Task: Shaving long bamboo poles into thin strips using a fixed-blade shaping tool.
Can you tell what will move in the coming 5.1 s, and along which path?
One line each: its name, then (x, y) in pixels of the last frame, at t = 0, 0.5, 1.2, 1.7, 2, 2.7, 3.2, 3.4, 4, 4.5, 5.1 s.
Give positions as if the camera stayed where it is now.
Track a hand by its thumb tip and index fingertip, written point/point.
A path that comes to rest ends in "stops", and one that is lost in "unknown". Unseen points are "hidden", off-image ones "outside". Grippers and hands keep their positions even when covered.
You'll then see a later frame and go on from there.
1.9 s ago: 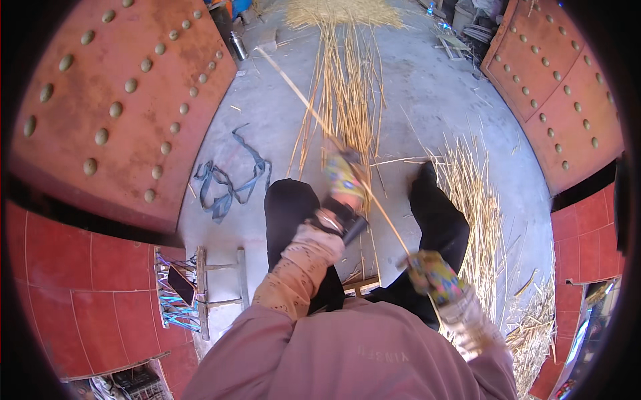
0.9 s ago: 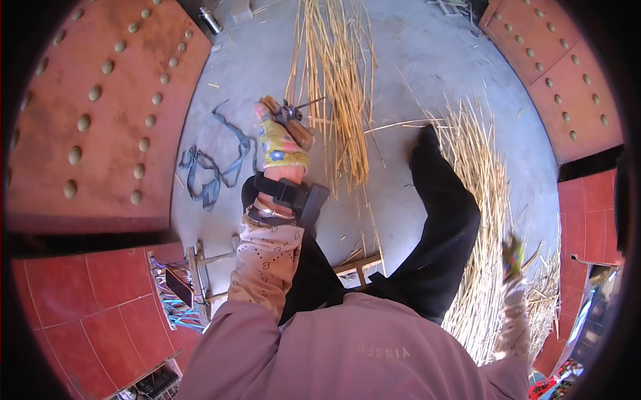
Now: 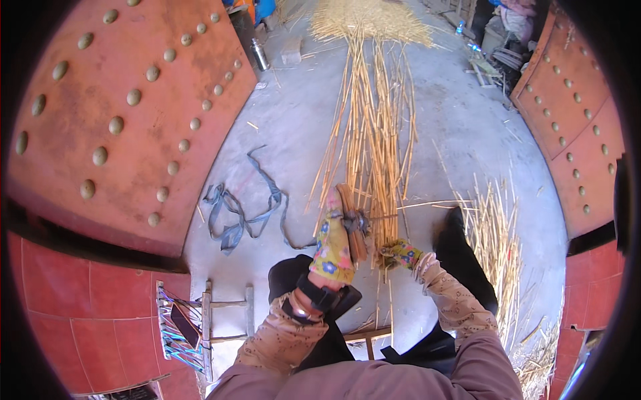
wooden hand tool with metal blade: (354, 222) (393, 295) (387, 361) (393, 362) (401, 356) (408, 281) (392, 225) (366, 213) (346, 208) (342, 209) (314, 194)
thin bamboo strip: (382, 165) (416, 210) (506, 218) (513, 233) (514, 232) (434, 213) (371, 196) (358, 217) (355, 237) (367, 254) hidden
left hand: (331, 193)/(355, 205) (394, 261)/(404, 277) (406, 334)/(413, 347) (415, 331)/(406, 350) (422, 325)/(412, 351) (402, 241)/(415, 263) (358, 202)/(389, 217) (330, 193)/(363, 203) (320, 196)/(348, 201) (312, 193)/(337, 201) (279, 176)/(308, 187)
right hand: (382, 250)/(379, 252) (404, 326)/(390, 319) (527, 185)/(523, 180) (510, 198)/(500, 194) (515, 200)/(511, 206) (456, 230)/(442, 209) (442, 332)/(436, 337) (459, 373)/(451, 370) (447, 371)/(441, 371) (442, 345)/(434, 347) (506, 345)/(511, 337)

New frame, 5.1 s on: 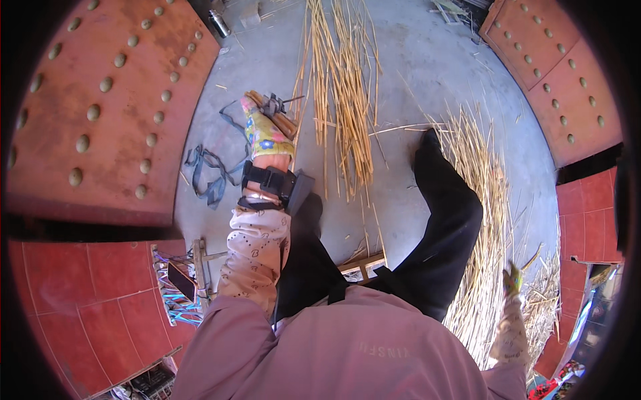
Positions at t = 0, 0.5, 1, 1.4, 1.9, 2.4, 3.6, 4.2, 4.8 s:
wooden hand tool with metal blade: (273, 110) (292, 123) (305, 129) (355, 187) (370, 231) (372, 250) (331, 117) (320, 123) (165, 126)
thin bamboo strip: hidden hidden (341, 80) (349, 112) (429, 110) (454, 106) (307, 93) (322, 134) (270, 174)
left hand: (241, 100)/(268, 106) (269, 101)/(297, 118) (285, 106)/(306, 117) (350, 154)/(364, 176) (373, 198)/(389, 214) (381, 208)/(384, 244) (297, 97)/(321, 106) (283, 110)/(314, 115) (132, 131)/(160, 120)
right hand: (505, 265)/(509, 257) (376, 172)/(373, 165) (368, 146)/(359, 148) (384, 225)/(366, 223) (426, 109)/(415, 105) (455, 92)/(438, 84) (400, 234)/(394, 240) (406, 221)/(398, 226) (399, 260)/(378, 253)

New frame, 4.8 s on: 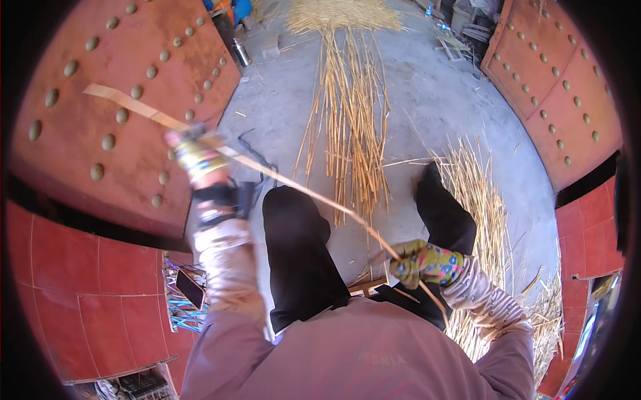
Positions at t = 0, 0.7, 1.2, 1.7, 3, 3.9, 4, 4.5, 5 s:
wooden hand tool with metal blade: (202, 137) (297, 155) (358, 163) (302, 121) (324, 149) (382, 187) (406, 190) (452, 217) (492, 258)
thin bamboo strip: (295, 186) (357, 193) (399, 217) (465, 259) hidden hidden hidden hidden hidden
long bamboo pole: hidden hidden hidden hidden (357, 83) (384, 148) (393, 162) (428, 153) (516, 151)
left hand: (172, 136)/(198, 131) (266, 145)/(289, 155) (332, 147)/(355, 149) (283, 112)/(299, 119) (308, 127)/(326, 141) (376, 162)/(389, 184) (399, 163)/(409, 186) (455, 186)/(457, 211) (492, 247)/(498, 232)
right hand: (401, 265)/(382, 260) (398, 216)/(395, 199) (440, 277)/(432, 275) (473, 289)/(468, 281) (389, 145)/(387, 150) (434, 272)/(429, 288) (444, 297)/(439, 308) (481, 305)/(477, 304) (459, 296)/(456, 296)

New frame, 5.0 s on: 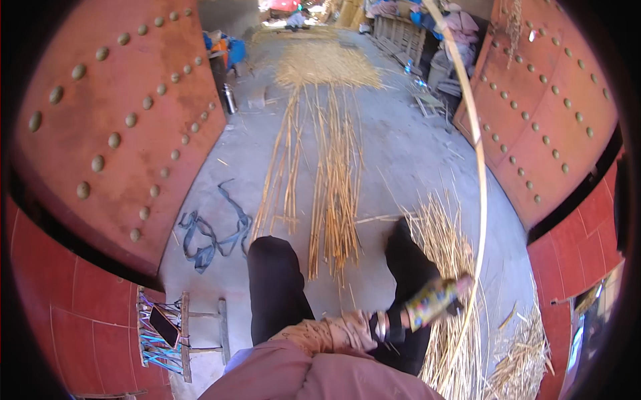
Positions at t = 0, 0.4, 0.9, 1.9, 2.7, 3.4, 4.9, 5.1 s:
wooden hand tool with metal blade: (459, 298) (364, 275) (328, 297) (341, 296) (407, 227) (420, 209) (402, 214) (399, 215)
long bamboo pole: (482, 200) (431, 190) (333, 214) (343, 196) (381, 155) (398, 160) (397, 197) (398, 223)
left hand: (458, 289)/(464, 275) (366, 252)/(373, 269) (318, 272)/(335, 284) (334, 270)/(345, 287) (393, 212)/(404, 228) (402, 194)/(415, 205) (393, 202)/(404, 215) (387, 203)/(399, 214)
right hand: (432, 338)/(428, 338) (444, 209)/(433, 207) (331, 199)/(320, 208) (344, 183)/(336, 187) (417, 257)/(407, 272) (454, 305)/(446, 311) (428, 290)/(423, 298) (444, 346)/(443, 348)

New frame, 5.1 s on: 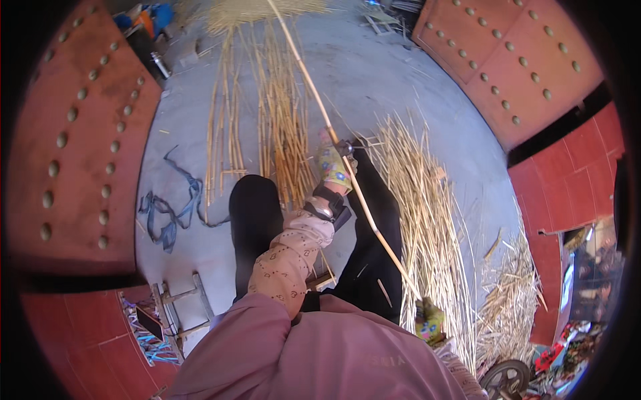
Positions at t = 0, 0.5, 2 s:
wooden hand tool with metal blade: (344, 150) (362, 151) (348, 116)
long bamboo pole: (343, 160) (365, 170) (367, 168)
left hand: (326, 139)/(343, 148) (346, 143)/(359, 153) (334, 112)/(348, 115)
right hand: (418, 297)/(418, 298) (399, 284)/(397, 286) (420, 287)/(417, 283)

